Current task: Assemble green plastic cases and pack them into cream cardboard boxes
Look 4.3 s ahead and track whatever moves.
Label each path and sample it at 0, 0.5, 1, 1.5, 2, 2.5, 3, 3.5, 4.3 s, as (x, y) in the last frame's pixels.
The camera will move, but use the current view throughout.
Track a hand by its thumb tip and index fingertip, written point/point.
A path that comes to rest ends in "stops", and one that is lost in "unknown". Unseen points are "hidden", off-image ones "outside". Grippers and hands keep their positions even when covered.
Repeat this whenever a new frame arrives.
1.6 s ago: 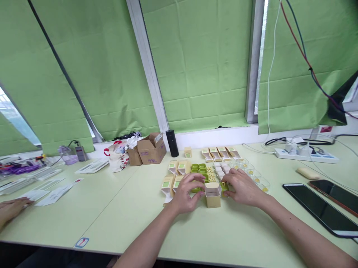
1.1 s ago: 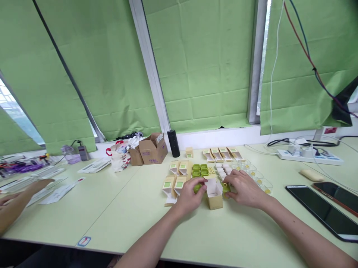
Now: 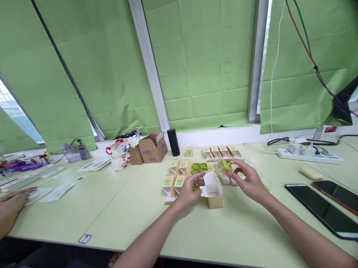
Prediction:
assembled green plastic case: (224, 167) (215, 177) (215, 182) (214, 186) (213, 191) (213, 192) stops
left hand: (201, 194)/(206, 175) (201, 193)/(206, 174) (201, 194)/(206, 175) (202, 194)/(206, 174) (202, 193)/(206, 174) (203, 193)/(206, 174) (203, 193)/(206, 173) (206, 187)/(206, 176) (213, 187)/(206, 177)
right hand: (228, 171)/(225, 161) (221, 180)/(215, 170) (220, 184)/(212, 174) (219, 190)/(213, 181) (218, 190)/(216, 192) (215, 188)/(215, 193) (216, 186)/(214, 192) (221, 179)/(220, 174) (223, 184)/(220, 173)

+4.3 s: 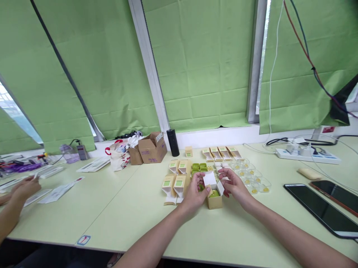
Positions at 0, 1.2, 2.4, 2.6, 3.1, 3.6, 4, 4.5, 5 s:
left hand: (213, 187)/(205, 177) (213, 189)/(205, 178) (211, 190)/(208, 187) (208, 189)/(207, 187) (208, 194)/(208, 194) (207, 198)/(209, 198) (207, 199)/(208, 202) (208, 199)/(210, 202) (200, 192)/(205, 198)
right hand: (222, 184)/(220, 174) (213, 187)/(214, 177) (219, 183)/(217, 181) (218, 186)/(218, 186) (220, 192)/(219, 193) (221, 194)/(219, 197) (221, 196)/(221, 200) (222, 197)/(222, 202) (227, 189)/(221, 183)

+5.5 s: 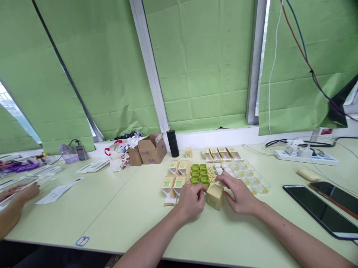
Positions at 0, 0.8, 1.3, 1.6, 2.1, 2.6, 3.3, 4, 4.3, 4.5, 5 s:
cream cardboard box: (215, 196) (218, 193) (197, 154) (189, 149) (189, 154) stops
left hand: (201, 195)/(208, 196) (221, 201)/(217, 191) (198, 157)/(201, 145) (188, 151)/(191, 144) (193, 154)/(191, 150) (188, 158)/(189, 152) (187, 156)/(188, 149) (203, 187)/(206, 187) (205, 190)/(204, 192) stops
right hand: (227, 193)/(217, 184) (230, 184)/(222, 175) (229, 183)/(222, 174) (227, 185)/(220, 176) (226, 185)/(218, 176) (225, 186)/(218, 177) (223, 189)/(218, 188) (222, 196)/(218, 198) (221, 197)/(218, 198) (221, 197)/(217, 198) (221, 195)/(216, 193)

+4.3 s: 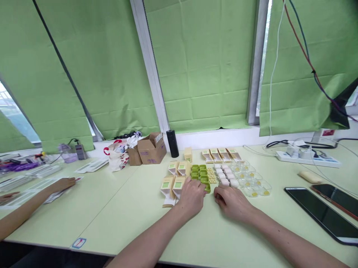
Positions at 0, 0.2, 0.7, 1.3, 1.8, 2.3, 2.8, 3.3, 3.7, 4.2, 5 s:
green plastic case shell: (207, 188) (207, 189) (208, 190) (212, 186) (214, 181) (216, 177) (213, 177) (214, 180) (215, 180) (213, 183) (203, 174)
left hand: (204, 191)/(204, 193) (203, 190)/(202, 195) (203, 190)/(203, 196) (210, 190)/(210, 195) (203, 184)/(209, 176) (209, 182)/(215, 171) (209, 181)/(209, 173) (211, 181)/(212, 177) (206, 184)/(214, 173) (206, 185)/(216, 178) (208, 182)/(202, 169)
right hand: (221, 199)/(218, 200) (221, 199)/(217, 200) (221, 197)/(216, 195) (218, 191)/(214, 180) (219, 186)/(217, 176) (220, 182)/(221, 172) (218, 186)/(218, 173) (219, 185)/(216, 174) (219, 185)/(216, 174) (218, 186)/(214, 175) (223, 192)/(216, 189)

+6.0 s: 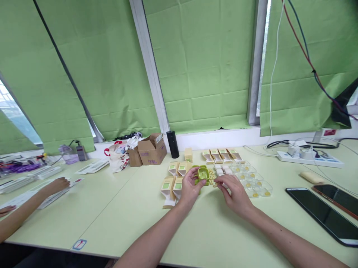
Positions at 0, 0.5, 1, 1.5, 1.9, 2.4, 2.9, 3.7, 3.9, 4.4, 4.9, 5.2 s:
green plastic case shell: (203, 173) (206, 176) (207, 176) (209, 178) (211, 181) (213, 184) (214, 184) (211, 181) (211, 181) (205, 174) (207, 177) (208, 177)
small cream plastic clip: (215, 183) (216, 181) (220, 177) (219, 179) (216, 180) (215, 182) hidden hidden hidden hidden hidden hidden
left hand: (208, 180)/(200, 168) (208, 182)/(203, 170) (209, 183)/(204, 171) (211, 186)/(206, 173) (213, 189)/(210, 175) (214, 191)/(212, 177) (214, 192)/(213, 178) (211, 188)/(210, 174) (212, 188)/(211, 174) (205, 177)/(201, 167) (206, 176)/(205, 178) (206, 176)/(204, 179)
right hand: (221, 184)/(216, 185) (220, 179)/(217, 178) (223, 174)/(222, 181) (218, 180)/(219, 178) (219, 182)/(216, 180) (219, 183)/(215, 184) (219, 183)/(215, 186) (221, 187)/(214, 179) (219, 188)/(213, 174) (214, 180)/(206, 169) (211, 182)/(208, 171) (211, 181)/(209, 171)

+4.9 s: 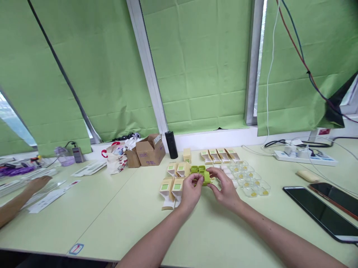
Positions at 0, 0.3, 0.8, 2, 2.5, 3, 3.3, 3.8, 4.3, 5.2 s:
left hand: (205, 176)/(203, 178) (205, 176)/(203, 179) (205, 176)/(203, 180) (202, 176)/(199, 173) (206, 182)/(206, 172) stops
right hand: (210, 182)/(207, 171) (210, 182)/(207, 172) (210, 183)/(208, 172) (213, 180)/(211, 169) (213, 183)/(210, 172) (214, 183)/(206, 178) stops

